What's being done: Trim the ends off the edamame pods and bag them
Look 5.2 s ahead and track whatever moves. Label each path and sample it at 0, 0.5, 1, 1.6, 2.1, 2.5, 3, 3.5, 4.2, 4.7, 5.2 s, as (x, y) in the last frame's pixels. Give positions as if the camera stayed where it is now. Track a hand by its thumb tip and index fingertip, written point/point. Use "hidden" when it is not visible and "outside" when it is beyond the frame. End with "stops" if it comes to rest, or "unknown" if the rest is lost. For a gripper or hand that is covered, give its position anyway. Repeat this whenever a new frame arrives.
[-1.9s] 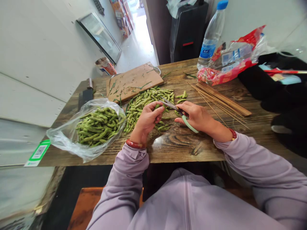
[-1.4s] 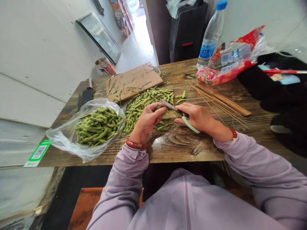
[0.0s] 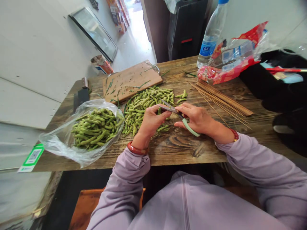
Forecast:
scissors with pale green handles: (181, 116) (181, 115) (182, 114) (183, 112) (181, 114) (182, 114) (184, 108) (183, 110) (182, 110) (182, 112) (181, 115)
left hand: (174, 112)/(171, 111) (172, 111)/(166, 111) (168, 107)/(161, 107) (171, 107)/(164, 107) (168, 106)/(163, 106) (171, 108)/(165, 110) (161, 101)/(158, 107) (167, 118)/(167, 118) (168, 109)/(166, 106) (169, 109)/(161, 109) (174, 112)/(169, 111)
right hand: (175, 125)/(173, 112) (175, 123)/(174, 112) (175, 123)/(174, 108) (175, 120)/(176, 109) (175, 123)/(174, 108) (174, 123)/(174, 110) (177, 116)/(177, 106) (177, 117)/(177, 107) (176, 118)/(176, 108) (176, 120)/(175, 109) (175, 124)/(173, 111)

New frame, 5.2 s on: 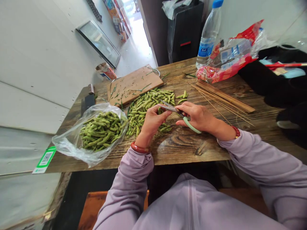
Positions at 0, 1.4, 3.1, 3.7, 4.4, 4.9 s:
scissors with pale green handles: (182, 114) (182, 114) (188, 104) (186, 104) (191, 97) (197, 92)
left hand: (174, 112)/(170, 110) (169, 109)/(164, 109) unknown
right hand: (177, 123)/(175, 111) (176, 122)/(174, 109) (181, 111)/(182, 102) (181, 110)/(182, 102) (184, 102)/(185, 94) (188, 95)/(189, 88)

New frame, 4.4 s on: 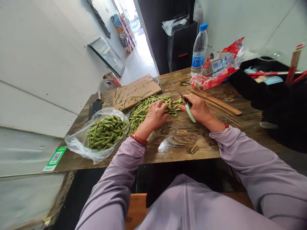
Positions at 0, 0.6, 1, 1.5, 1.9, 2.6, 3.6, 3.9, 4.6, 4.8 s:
scissors with pale green handles: (185, 102) (189, 98) (187, 101) (182, 108) (181, 110) (180, 111) (178, 116) stops
right hand: (178, 106)/(180, 99) (181, 100)/(183, 94) (179, 104)/(181, 97) (175, 113)/(175, 104) (174, 115)/(174, 106) (174, 118)/(174, 108) (173, 122)/(172, 114) (174, 122)/(172, 114) stops

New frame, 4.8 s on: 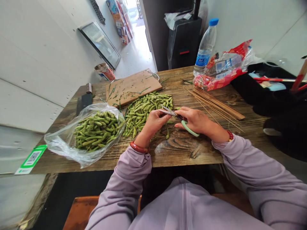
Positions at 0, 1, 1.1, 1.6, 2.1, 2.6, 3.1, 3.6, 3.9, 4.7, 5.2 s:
scissors with pale green handles: (180, 118) (182, 115) (182, 115) (181, 114) (182, 113) (178, 117) (182, 113) (183, 111) (189, 104) (190, 102) (192, 101)
small handful of edamame pods: (163, 115) (164, 116) (164, 116) (158, 117) (162, 115) (168, 113) (167, 112) (170, 115) (167, 113) hidden hidden
left hand: (174, 116)/(174, 116) (168, 110)/(166, 111) (169, 110)/(166, 111) (164, 105)/(162, 109) (162, 105)/(165, 106) (161, 103)/(170, 106) (163, 103)/(167, 109) (175, 110)/(174, 114) (169, 106)/(170, 110) (175, 133)/(175, 134) (173, 131)/(175, 132)
right hand: (176, 125)/(174, 115) (175, 123)/(174, 111) (175, 122)/(175, 112) (176, 120)/(176, 112) (176, 119)/(176, 111) (172, 123)/(172, 114) (180, 117)/(176, 111) (182, 115)/(178, 110) (186, 108)/(183, 103) (186, 107)/(184, 102) (187, 106)/(186, 100)

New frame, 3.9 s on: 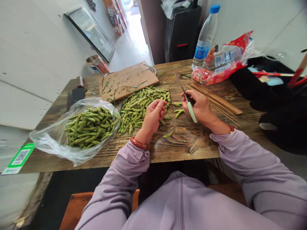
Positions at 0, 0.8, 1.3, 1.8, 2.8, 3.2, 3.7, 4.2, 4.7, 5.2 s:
scissors with pale green handles: (187, 99) (187, 97) (190, 96) (188, 97) (176, 115) (176, 115) (177, 116) (182, 105) (185, 100) (185, 100)
small handful of edamame pods: (164, 109) hidden hidden hidden hidden hidden hidden (156, 118) hidden hidden
curved green edamame pod: (168, 135) (168, 135) (168, 135) (164, 126) (156, 108) (156, 109) (159, 110) hidden hidden hidden
left hand: (166, 101)/(167, 105) (172, 129)/(172, 130) (170, 127)/(172, 127) (169, 124)/(168, 125) (159, 108)/(156, 107) (163, 108)/(164, 112) (167, 111)/(167, 114) (160, 115)/(160, 116) (145, 214)/outside (137, 218)/outside
right hand: (183, 104)/(181, 97) (184, 102)/(182, 97) (185, 101)/(183, 95) (184, 102)/(182, 97) (172, 122)/(171, 113) (172, 123)/(171, 114) (172, 123)/(171, 114) (176, 111)/(176, 103) (178, 106)/(179, 97) (179, 106)/(179, 97)

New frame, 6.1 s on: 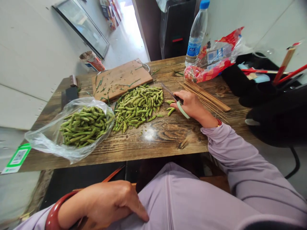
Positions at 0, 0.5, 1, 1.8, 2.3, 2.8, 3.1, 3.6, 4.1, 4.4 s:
scissors with pale green handles: (176, 99) (175, 102) (172, 107) (174, 107) (171, 106) (172, 105) (172, 106) (171, 108) stops
green edamame pod: (171, 112) (171, 112) (171, 112) (171, 112) (166, 110) (160, 109) (160, 109) (158, 110) (156, 109) (155, 109)
left hand: (130, 211)/(153, 225) (132, 213)/outside (155, 111)/(159, 108) (158, 105)/(160, 109) (168, 112)/(170, 113) (164, 109)/(163, 109) (162, 107)/(161, 108) (162, 106)/(161, 107) (164, 108)/(164, 108) (163, 109)/(164, 108)
right hand: (171, 106)/(172, 98) (172, 107)/(171, 101) (174, 110)/(168, 104) (174, 110)/(169, 104) (172, 110)/(166, 105) (171, 110)/(167, 103) (170, 111)/(166, 105) (168, 116)/(164, 106) (167, 118)/(164, 108) (168, 117)/(165, 109)

